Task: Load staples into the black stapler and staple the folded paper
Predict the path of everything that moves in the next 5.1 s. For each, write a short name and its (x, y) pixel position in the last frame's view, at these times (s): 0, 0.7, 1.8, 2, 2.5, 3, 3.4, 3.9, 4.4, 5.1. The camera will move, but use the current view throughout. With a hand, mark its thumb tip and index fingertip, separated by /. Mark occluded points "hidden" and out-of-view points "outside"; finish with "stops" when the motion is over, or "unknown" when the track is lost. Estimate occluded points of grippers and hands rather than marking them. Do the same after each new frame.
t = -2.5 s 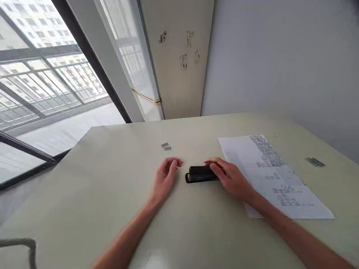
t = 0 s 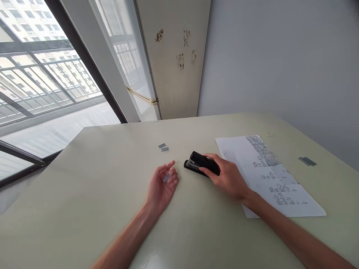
black stapler with orange button: (203, 164) (168, 152) stops
folded printed paper: (265, 176) (265, 176) (265, 176) (265, 176) (265, 176) (265, 176) (265, 176) (265, 176) (225, 196) (217, 211)
strip of silver staples: (166, 179) (166, 175) (294, 163) stops
left hand: (168, 165)/(172, 163) (161, 163)/(170, 159) (171, 162)/(182, 164) (172, 163)/(182, 165) (174, 163)/(182, 167) (175, 164)/(183, 167) (175, 163)/(183, 167) (176, 163)/(183, 167) (205, 196)/(209, 184) (204, 195)/(208, 186)
right hand: (201, 167)/(201, 158) (167, 160)/(163, 152) (282, 157)/(283, 155) (259, 150)/(259, 150) (248, 156)/(246, 157) (247, 155)/(245, 157) (247, 155)/(246, 157) (246, 156)/(245, 157) (242, 158)/(240, 161) (234, 169)/(230, 172)

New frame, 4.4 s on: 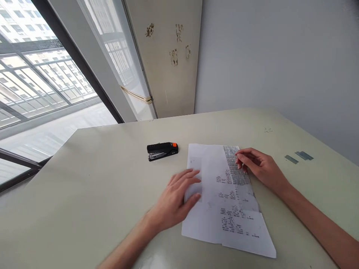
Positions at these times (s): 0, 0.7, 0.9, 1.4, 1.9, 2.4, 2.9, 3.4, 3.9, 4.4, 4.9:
black stapler with orange button: (163, 151) (163, 151) (163, 151) (163, 151) (163, 151) (162, 149) (216, 165) (228, 176) stops
folded printed paper: (221, 197) (213, 211) (202, 211) (174, 214) stops
left hand: (200, 197)/(204, 185) (199, 196)/(204, 187) (203, 205)/(207, 185) (182, 182)/(182, 173) (173, 173)/(175, 167) (163, 151)/(159, 146) (215, 169)/(211, 161) (222, 184)/(217, 175) (214, 184)/(211, 181) stops
right hand: (239, 156)/(236, 160) (230, 168)/(227, 171) (229, 173)/(224, 177) (231, 166)/(228, 170) (231, 166)/(227, 171) (230, 165)/(228, 171) (239, 155)/(232, 161) (235, 159)/(229, 166) (235, 159)/(228, 163) (236, 160)/(226, 165) (238, 159)/(230, 161)

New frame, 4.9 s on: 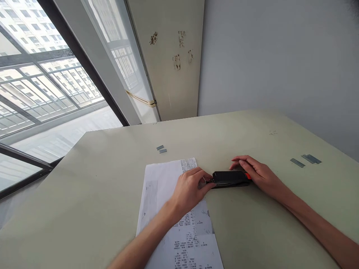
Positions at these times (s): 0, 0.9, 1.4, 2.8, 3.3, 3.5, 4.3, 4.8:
strip of silver staples: (163, 151) (163, 151) (165, 153) (204, 177) stops
left hand: (215, 185)/(212, 182) (191, 180)/(190, 174) (164, 152)/(163, 154) (202, 180)/(202, 178) (203, 179)/(203, 179) (205, 181)/(203, 183) (206, 181)/(205, 178) (201, 179)/(205, 176)
right hand: (240, 161)/(233, 163) (233, 181)/(231, 174) stops

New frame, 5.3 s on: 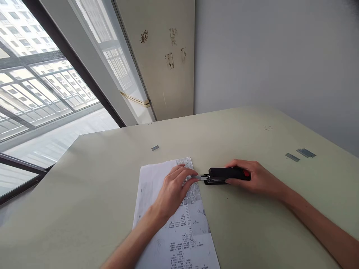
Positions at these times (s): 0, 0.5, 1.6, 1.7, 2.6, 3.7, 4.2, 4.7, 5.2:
black stapler with orange button: (228, 176) (228, 176) (221, 188) (222, 189) (225, 188) (228, 186) (222, 189) (221, 189) (220, 191)
folded printed paper: (172, 213) (172, 213) (172, 213) (172, 213) (168, 227) (193, 224) (171, 226) stops
left hand: (196, 179)/(198, 177) (196, 179)/(198, 177) (208, 192)/(200, 192) (208, 192)/(199, 191) (171, 164)/(166, 168) (214, 234)/(217, 207) (199, 234)/(207, 206) (202, 241)/(209, 209) (204, 242)/(209, 210)
right hand: (225, 179)/(225, 175) (225, 179)/(225, 175) (221, 193)/(217, 186) (221, 193)/(217, 186) (225, 193)/(222, 184) (222, 162)/(213, 164) (201, 165)/(197, 162) (200, 167)/(198, 162) (200, 168)/(198, 165)

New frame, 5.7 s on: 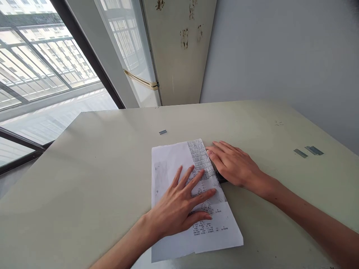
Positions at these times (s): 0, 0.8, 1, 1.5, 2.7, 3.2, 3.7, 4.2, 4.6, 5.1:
black stapler with orange button: (227, 176) (232, 174) (233, 174) (238, 171) (173, 153) (169, 154) (174, 157) (175, 158) (174, 160) (185, 158)
folded printed paper: (191, 197) (191, 197) (191, 197) (182, 204) (265, 162) (267, 158) stops
left hand: (210, 219)/(218, 192) (206, 217)/(215, 192) (201, 219)/(209, 193) (244, 180)/(239, 161) (174, 156)/(170, 150) (172, 156)/(164, 145) (175, 157)/(170, 149) (177, 160)/(170, 149) (173, 167)/(170, 148) (162, 140)/(167, 137)
right hand: (211, 153)/(205, 151) (225, 150)/(214, 148) (238, 171)/(228, 163) (194, 242)/(186, 219) (255, 185)/(249, 164) (251, 174)/(248, 157) (253, 175)/(250, 158) (231, 166)/(224, 152) (189, 165)/(183, 151) (195, 161)/(193, 154)

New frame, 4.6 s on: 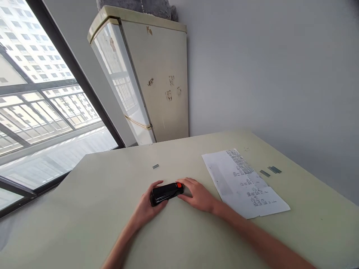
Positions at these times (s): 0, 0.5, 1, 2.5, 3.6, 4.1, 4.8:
black stapler with orange button: (167, 193) (176, 190) (181, 191) stops
strip of silver staples: hidden hidden hidden (165, 195) (165, 196) (154, 186) (213, 191)
left hand: (166, 199)/(164, 183) (158, 176)/(161, 173) (164, 184)/(167, 185) (160, 186)/(164, 185) (159, 198)/(164, 198) (153, 183)/(150, 181) (182, 188)/(182, 186)
right hand: (179, 196)/(174, 184) (185, 192)/(182, 186) (190, 193)/(188, 186) (193, 179)/(190, 184) (193, 185)/(189, 186) (193, 186)/(189, 186) (213, 198)/(212, 185)

